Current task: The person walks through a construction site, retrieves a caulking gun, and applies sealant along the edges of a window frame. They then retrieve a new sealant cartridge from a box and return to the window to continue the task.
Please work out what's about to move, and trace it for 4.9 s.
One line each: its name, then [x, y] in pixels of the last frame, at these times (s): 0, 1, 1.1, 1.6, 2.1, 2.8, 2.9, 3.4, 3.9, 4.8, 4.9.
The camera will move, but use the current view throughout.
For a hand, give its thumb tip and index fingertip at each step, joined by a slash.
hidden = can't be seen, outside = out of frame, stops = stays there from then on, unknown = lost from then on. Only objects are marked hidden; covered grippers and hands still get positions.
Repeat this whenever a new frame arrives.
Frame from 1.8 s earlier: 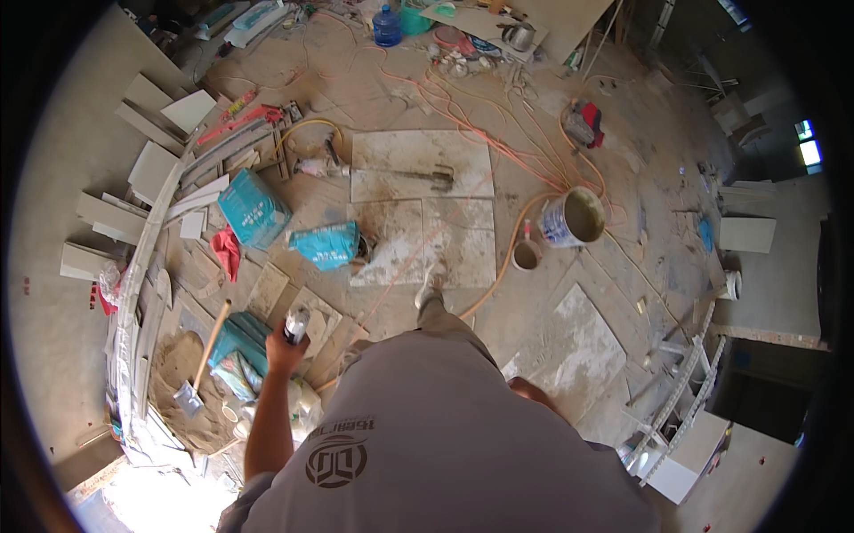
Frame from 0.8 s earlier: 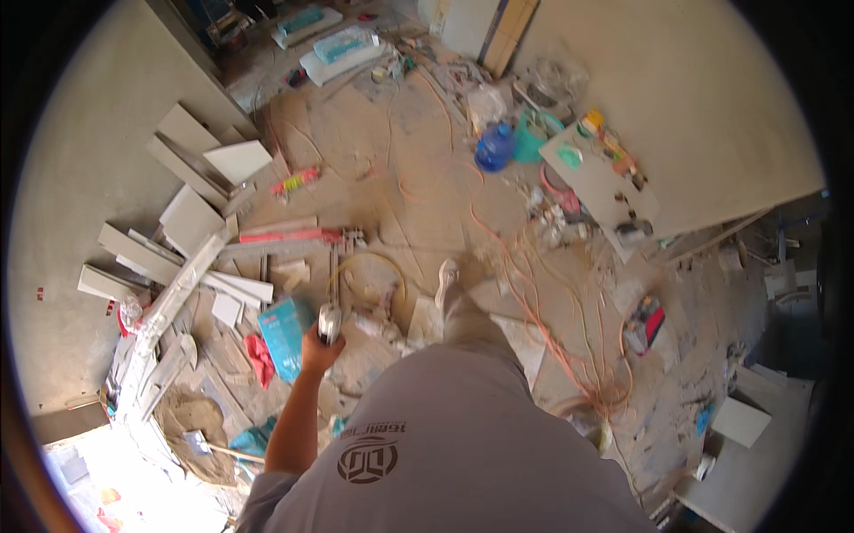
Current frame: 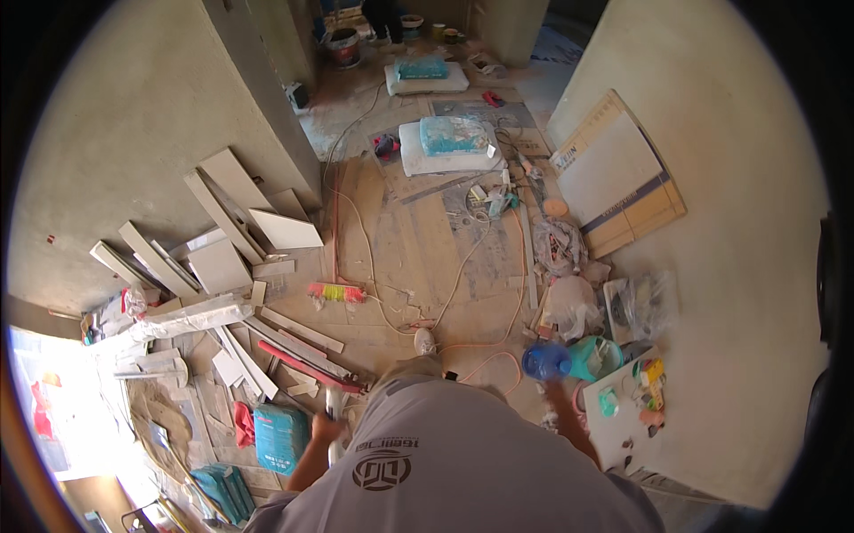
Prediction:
silver and black sealant sausage pack: [334, 404] [324, 167] [324, 144] [309, 47] [254, 44] [184, 82] [175, 89] [140, 119] [114, 134] [91, 171] [87, 173]
left hand: [346, 420]/[335, 414] [336, 175]/[328, 180] [335, 152]/[328, 157] [316, 53]/[312, 55] [263, 46]/[261, 49] [192, 81]/[190, 82] [184, 89]/[181, 90] [144, 120]/[144, 121] [118, 134]/[117, 135] [93, 172]/[93, 173] [89, 173]/[89, 174]
right hand: [545, 381]/[544, 379] [496, 132]/[494, 134] [485, 131]/[485, 132] [412, 93]/[410, 99] [336, 37]/[338, 39] [273, 67]/[278, 70] [264, 72]/[270, 74] [188, 83]/[191, 84] [181, 102]/[186, 103] [129, 128]/[131, 129] [129, 134]/[132, 135]

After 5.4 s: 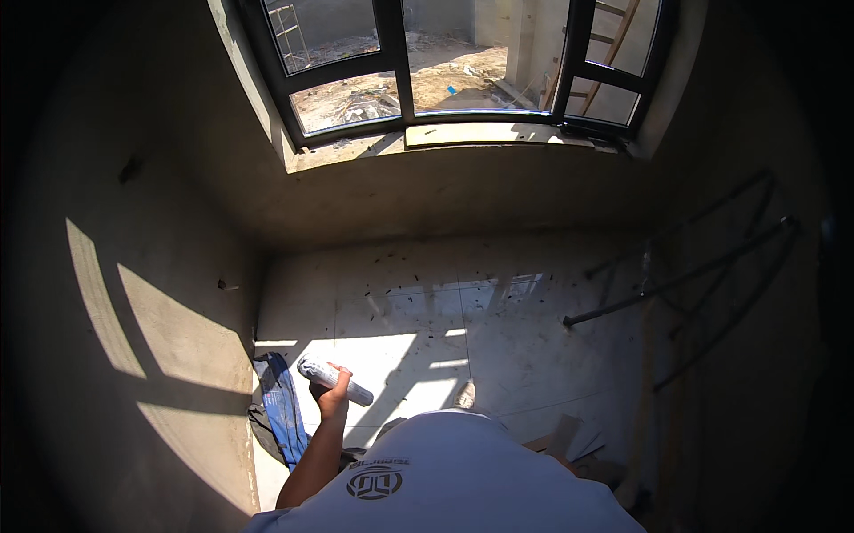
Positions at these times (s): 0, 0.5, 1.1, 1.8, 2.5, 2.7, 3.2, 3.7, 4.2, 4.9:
silver and black sealant sausage pack: [334, 381] [354, 238] [417, 149] [367, 154] [374, 145] stops
black caulking gun: [591, 136] [591, 136] [591, 136] [591, 136] [591, 136] [591, 136] [591, 136] [588, 137] [588, 141] [567, 106]
left hand: [346, 371]/[339, 371] [366, 240]/[362, 241] [422, 159]/[420, 152] [373, 161]/[375, 155] [422, 137]/[410, 127] [439, 131]/[434, 126] [488, 135]/[487, 136] [521, 149]/[518, 151] [530, 145]/[527, 146] [564, 111]/[566, 118]
right hand: [541, 447]/[542, 446] [546, 271]/[547, 272] [546, 282]/[547, 290] [553, 252]/[555, 257] [532, 202]/[536, 208] [537, 206]/[542, 214] [580, 199]/[583, 203] [599, 149]/[598, 138] [597, 152]/[593, 145] [585, 135]/[582, 119]

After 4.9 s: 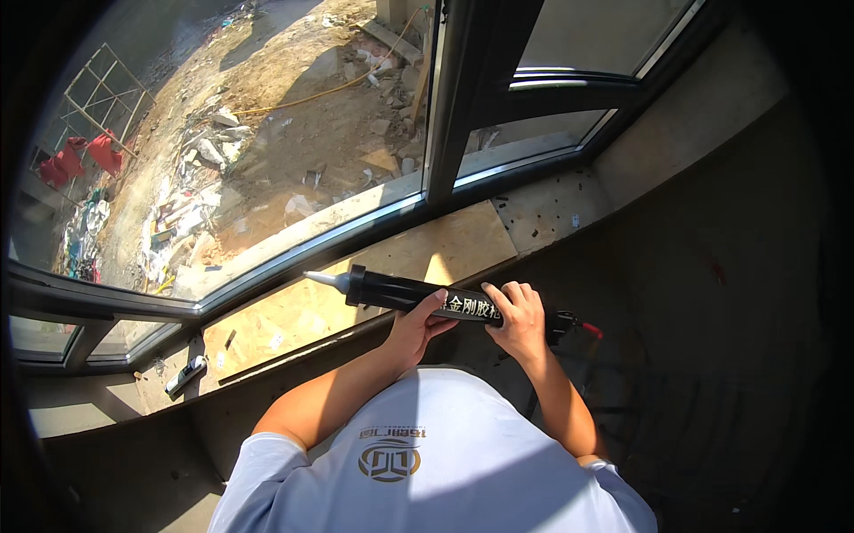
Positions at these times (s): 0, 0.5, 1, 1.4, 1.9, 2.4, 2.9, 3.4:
black caulking gun: [447, 302] [392, 323] [352, 302] [350, 285] stops
left hand: [441, 292]/[448, 296] [393, 313]/[402, 309] [316, 298]/[329, 298] [322, 313]/[333, 326] [340, 421]/[340, 423] [353, 403]/[357, 384] [403, 418]/[403, 407] [479, 337]/[481, 334]
right hand: [495, 323]/[490, 289] [525, 360]/[537, 365] [450, 287]/[443, 303] [419, 276]/[440, 261] [434, 299]/[448, 279] [479, 358]/[487, 344] [532, 380]/[538, 371] [519, 359]/[510, 335]

